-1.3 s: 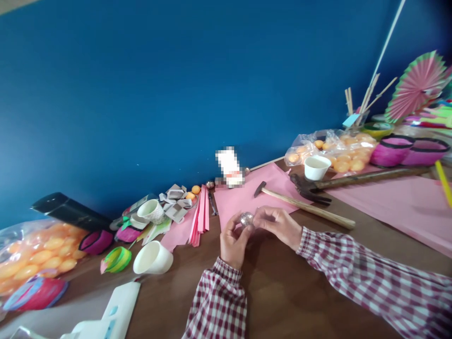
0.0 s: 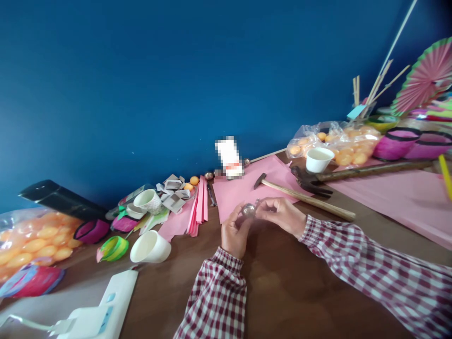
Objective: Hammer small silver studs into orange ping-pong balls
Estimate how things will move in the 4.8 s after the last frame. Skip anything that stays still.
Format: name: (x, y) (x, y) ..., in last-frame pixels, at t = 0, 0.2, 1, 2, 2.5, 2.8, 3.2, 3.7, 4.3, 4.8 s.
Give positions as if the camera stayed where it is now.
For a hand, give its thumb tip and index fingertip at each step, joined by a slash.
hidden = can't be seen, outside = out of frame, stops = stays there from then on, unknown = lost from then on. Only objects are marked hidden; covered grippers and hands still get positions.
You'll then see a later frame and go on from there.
silver-studded ball: (249, 210) (249, 210) (250, 210) (249, 213) (229, 208) (227, 208) (227, 210) (227, 213) (227, 210) (228, 210)
small hammer with light wooden handle: (301, 197) (301, 197) (301, 197) (301, 197) (292, 194) (300, 196) (286, 204) (284, 212) stops
left hand: (252, 219)/(245, 203) (252, 219)/(245, 202) (253, 220)/(247, 202) (248, 215)/(249, 205) (236, 213)/(226, 203) stops
right hand: (257, 214)/(258, 216) (257, 214)/(258, 211) (257, 216)/(250, 205) (258, 217)/(247, 205) (283, 193)/(274, 183) (290, 190)/(280, 185) (269, 204)/(259, 191) (271, 208)/(254, 196) (274, 205)/(255, 192) (275, 206)/(257, 191)

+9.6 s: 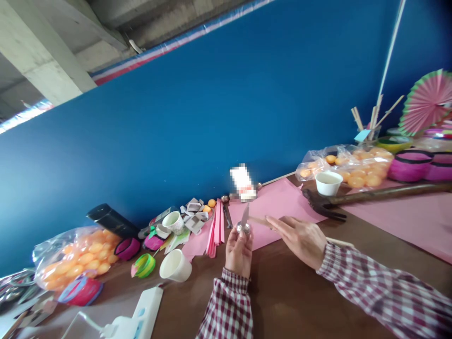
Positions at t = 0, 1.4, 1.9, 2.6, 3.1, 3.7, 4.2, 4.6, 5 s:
silver-studded ball: (243, 228) (244, 229) (241, 228) (239, 228) (240, 230) (239, 228) (237, 229) (238, 229) (262, 223)
small hammer with light wooden handle: (295, 231) (296, 229) (294, 229) (295, 227) (294, 230) (293, 228) (299, 212) (302, 212) (302, 217)
left hand: (243, 232)/(240, 225) (240, 232)/(242, 227) (236, 231)/(239, 226) (240, 232)/(236, 227) (243, 232)/(238, 229) (238, 231)/(237, 231) (234, 230)/(234, 225) (244, 233)/(237, 224) (264, 227)/(251, 217)
right hand: (282, 227)/(269, 214) (283, 227)/(270, 213) (283, 228)/(269, 214) (283, 227)/(269, 213) (281, 229)/(267, 216) (282, 228)/(269, 214) (292, 212)/(286, 203) (295, 210)/(288, 204) (277, 232)/(269, 212)

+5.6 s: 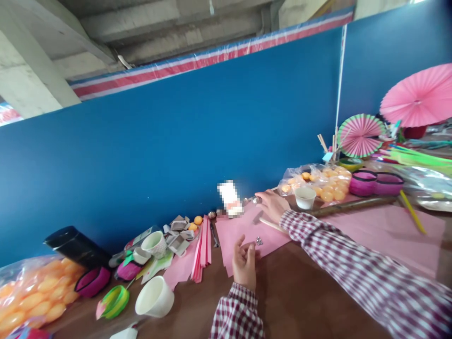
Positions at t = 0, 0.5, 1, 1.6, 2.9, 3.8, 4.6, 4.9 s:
left hand: (252, 244)/(244, 237) (252, 243)/(245, 236) (252, 243)/(244, 236) (257, 247)/(249, 239) outside/(238, 330) outside/(234, 328) stops
right hand: (259, 206)/(256, 197) (253, 199)/(254, 195) (257, 200)/(256, 194) (283, 272)/(278, 272) (293, 270)/(293, 274) (292, 271)/(289, 271) stops

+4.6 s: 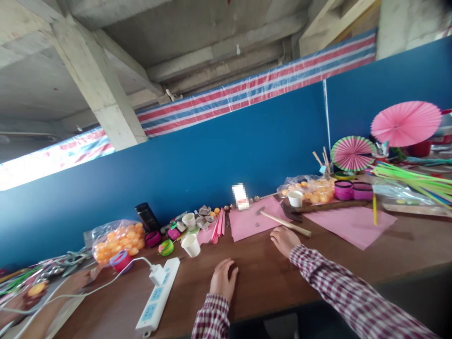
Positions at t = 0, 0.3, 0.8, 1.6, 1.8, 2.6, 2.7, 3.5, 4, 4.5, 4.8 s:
left hand: (234, 268)/(234, 262) (234, 268)/(234, 262) (234, 268)/(234, 262) (234, 268)/(234, 262) (234, 268)/(234, 262) (234, 267)/(234, 262) (234, 268)/(234, 262) (242, 271)/(232, 255) (273, 301)/(274, 284) (279, 262)/(280, 254) (246, 233)/(246, 227)

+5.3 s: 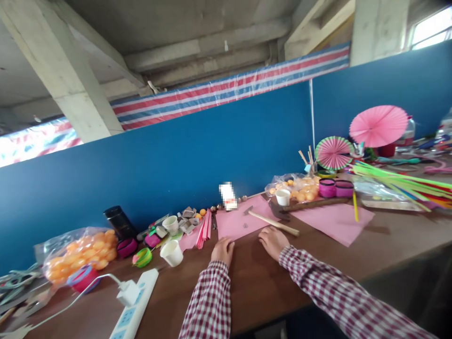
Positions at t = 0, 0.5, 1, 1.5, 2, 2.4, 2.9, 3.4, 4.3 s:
left hand: (232, 243)/(233, 240) (231, 243)/(234, 240) (232, 243)/(233, 240) (232, 243)/(234, 241) (236, 236)/(236, 233) (244, 238)/(242, 230) (224, 223)/(224, 221) (229, 207)/(221, 202) (259, 205)/(257, 197)
right hand: (262, 238)/(262, 241) (262, 238)/(261, 240) (262, 238)/(262, 241) (264, 220)/(261, 217) (263, 215)/(260, 216) (257, 215)/(252, 211) (254, 216)/(251, 220) (255, 216)/(252, 219) (254, 214)/(250, 214)

